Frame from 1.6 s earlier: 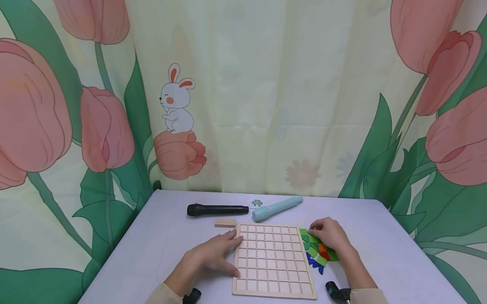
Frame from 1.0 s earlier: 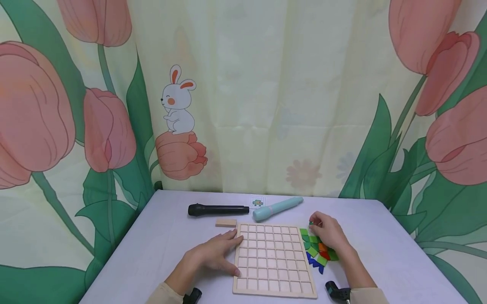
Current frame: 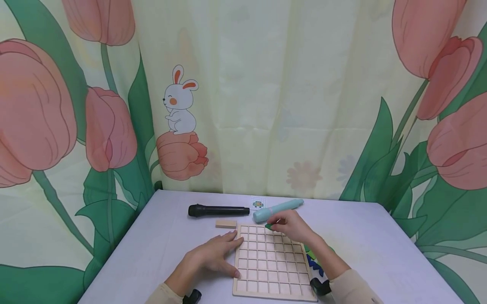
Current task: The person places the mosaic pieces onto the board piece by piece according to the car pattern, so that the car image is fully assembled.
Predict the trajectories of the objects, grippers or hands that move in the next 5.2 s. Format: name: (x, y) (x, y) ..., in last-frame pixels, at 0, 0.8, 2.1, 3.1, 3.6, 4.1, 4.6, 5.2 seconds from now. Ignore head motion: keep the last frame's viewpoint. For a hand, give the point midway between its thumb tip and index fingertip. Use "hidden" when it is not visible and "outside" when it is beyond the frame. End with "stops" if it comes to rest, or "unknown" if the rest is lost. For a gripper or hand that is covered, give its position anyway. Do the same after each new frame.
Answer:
dark green quarter-circle tile: (269, 226) (259, 234) (261, 246) stops
right hand: (272, 227) (263, 234) (265, 246) (273, 238) (295, 229) (309, 230) (307, 232) (306, 234)

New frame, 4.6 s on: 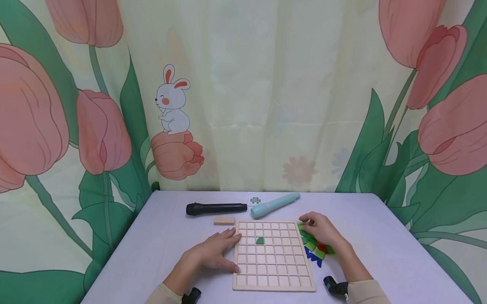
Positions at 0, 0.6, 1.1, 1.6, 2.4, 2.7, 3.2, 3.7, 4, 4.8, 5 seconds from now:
light green square tile: (301, 226) (302, 226) (301, 224) (296, 223) (280, 223) (275, 229) (267, 240) stops
right hand: (304, 225) (304, 227) (302, 222) (297, 220) (282, 226) (277, 232) (270, 242) (270, 242) (271, 243) (279, 233) (283, 230)

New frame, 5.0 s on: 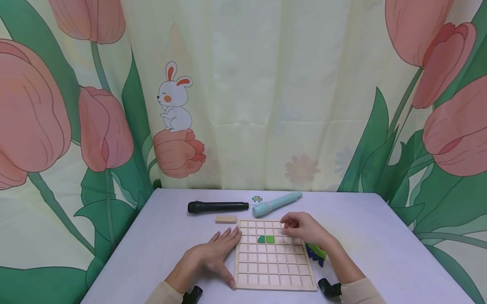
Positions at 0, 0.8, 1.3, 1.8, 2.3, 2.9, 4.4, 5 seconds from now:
dark green quarter-circle tile: (319, 233) (319, 233) (319, 233) (319, 232) (319, 232) (312, 222) (281, 234) (279, 240)
right hand: (285, 229) (302, 220) (310, 227) (320, 233) (321, 235) (314, 223) (283, 233) (279, 238)

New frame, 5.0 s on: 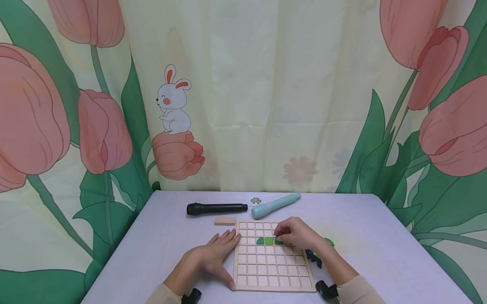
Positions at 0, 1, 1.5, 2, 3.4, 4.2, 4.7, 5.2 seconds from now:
dark green quarter-circle tile: (304, 235) (304, 235) (304, 235) (304, 235) (303, 233) (297, 220) (289, 221) (282, 226)
right hand: (278, 240) (278, 240) (288, 226) (297, 223) (304, 236) (298, 223) (289, 222) (283, 229)

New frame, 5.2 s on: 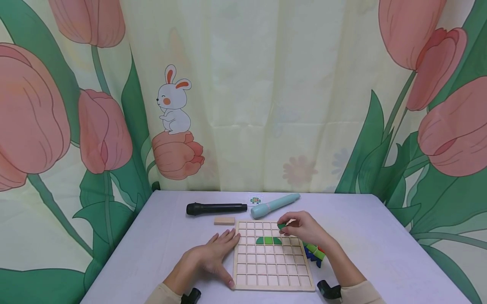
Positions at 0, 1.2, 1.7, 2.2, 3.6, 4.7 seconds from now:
dark green quarter-circle tile: (282, 225) (271, 225) (259, 227) (252, 234) (252, 248) (251, 249)
right hand: (283, 228) (270, 227) (259, 229) (254, 237) (253, 250) (252, 252)

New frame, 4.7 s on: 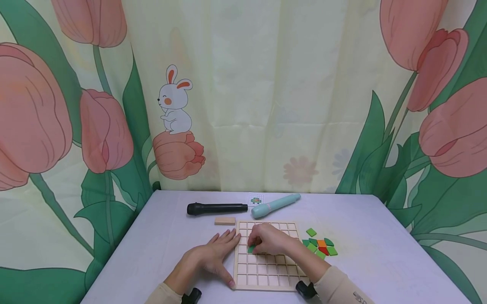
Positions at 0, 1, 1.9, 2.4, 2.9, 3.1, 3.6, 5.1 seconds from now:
light green square tile: (311, 232) (311, 232) (311, 232) (310, 231) (310, 231) (309, 229) (293, 222) (263, 244)
right hand: (252, 252) (266, 229) (299, 220) (310, 230) (312, 233) (312, 230) (297, 223) (266, 247)

